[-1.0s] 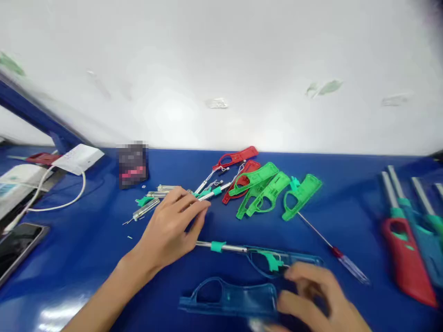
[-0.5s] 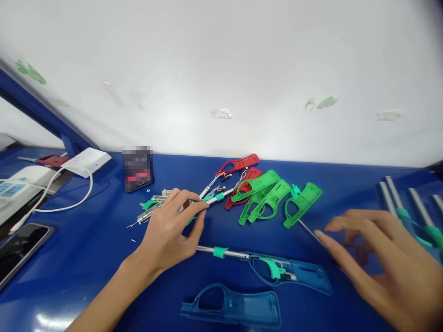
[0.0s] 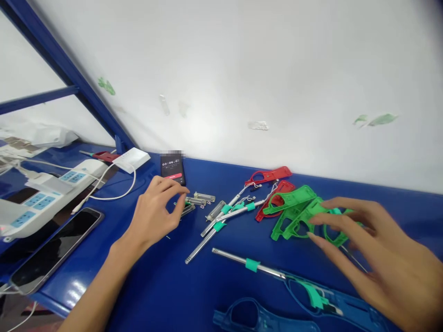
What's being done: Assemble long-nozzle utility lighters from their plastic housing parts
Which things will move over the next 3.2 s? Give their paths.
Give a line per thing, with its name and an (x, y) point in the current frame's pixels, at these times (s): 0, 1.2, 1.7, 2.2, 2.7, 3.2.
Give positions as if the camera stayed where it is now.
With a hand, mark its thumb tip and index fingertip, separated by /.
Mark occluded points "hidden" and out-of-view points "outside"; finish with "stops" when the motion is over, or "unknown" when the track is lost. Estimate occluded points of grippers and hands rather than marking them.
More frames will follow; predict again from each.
left hand: (185, 193)/(189, 192) (201, 213)/(208, 212) (203, 208)/(211, 209) (247, 214)/(251, 218) (284, 246)/(293, 254) (284, 251)/(288, 255)

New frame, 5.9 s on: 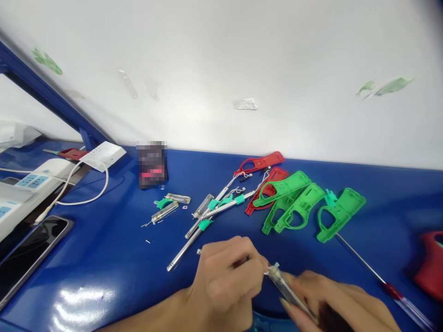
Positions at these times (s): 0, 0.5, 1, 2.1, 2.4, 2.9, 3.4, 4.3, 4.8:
clear plastic fuel tank: hidden (326, 246) (393, 306) (386, 328) (377, 317) (371, 316) (373, 317) (356, 308) (361, 308)
blue housing half with metal nozzle: (303, 289) (303, 289) (303, 289) (323, 296) stops
left hand: (246, 264)/(244, 300) (251, 255)/(238, 294) (271, 266)/(291, 274) (317, 283)/(329, 292) (321, 284)/(333, 290) (318, 285)/(333, 291) (314, 283)/(332, 290) (314, 285)/(328, 292) (310, 283)/(329, 291)

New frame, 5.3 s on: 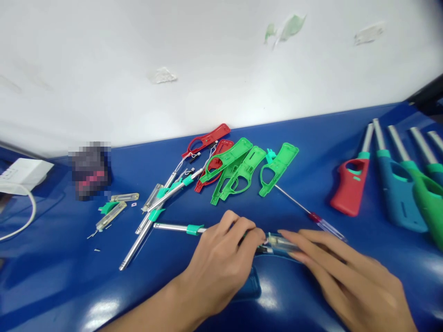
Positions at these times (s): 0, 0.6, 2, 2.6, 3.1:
blue housing half with metal nozzle: (267, 244) (266, 245) (260, 238) stops
left hand: (252, 239)/(261, 239) (251, 241)/(261, 240) (260, 248)/(267, 239) (259, 247)/(266, 238) (256, 246)/(266, 239)
right hand: (304, 254)/(287, 240) (302, 254)/(283, 238) (298, 246)/(281, 231) (294, 244)/(277, 229) (290, 256)/(277, 227)

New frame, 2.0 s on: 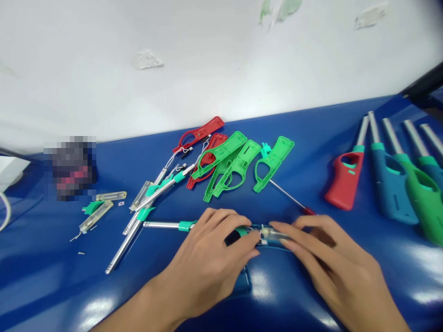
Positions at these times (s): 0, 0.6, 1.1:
right hand: (293, 243)/(275, 227) (289, 240)/(272, 226) (284, 253)/(272, 224)

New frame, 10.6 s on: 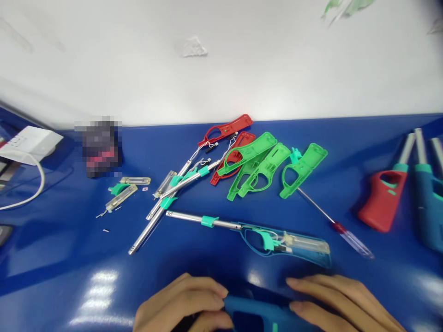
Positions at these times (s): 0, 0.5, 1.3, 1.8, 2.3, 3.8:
blue housing cover half: hidden (287, 289) (285, 245) (284, 242) (283, 240) (284, 259)

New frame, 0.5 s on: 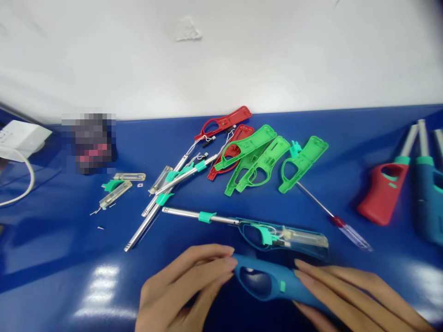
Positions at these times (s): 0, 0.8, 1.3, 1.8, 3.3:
blue housing cover half: (284, 284) (282, 240) (281, 236) (281, 235) (281, 253)
left hand: (220, 272)/(234, 270) (214, 228)/(244, 222) (213, 227)/(245, 220) (214, 228)/(244, 221) (237, 246)/(245, 248)

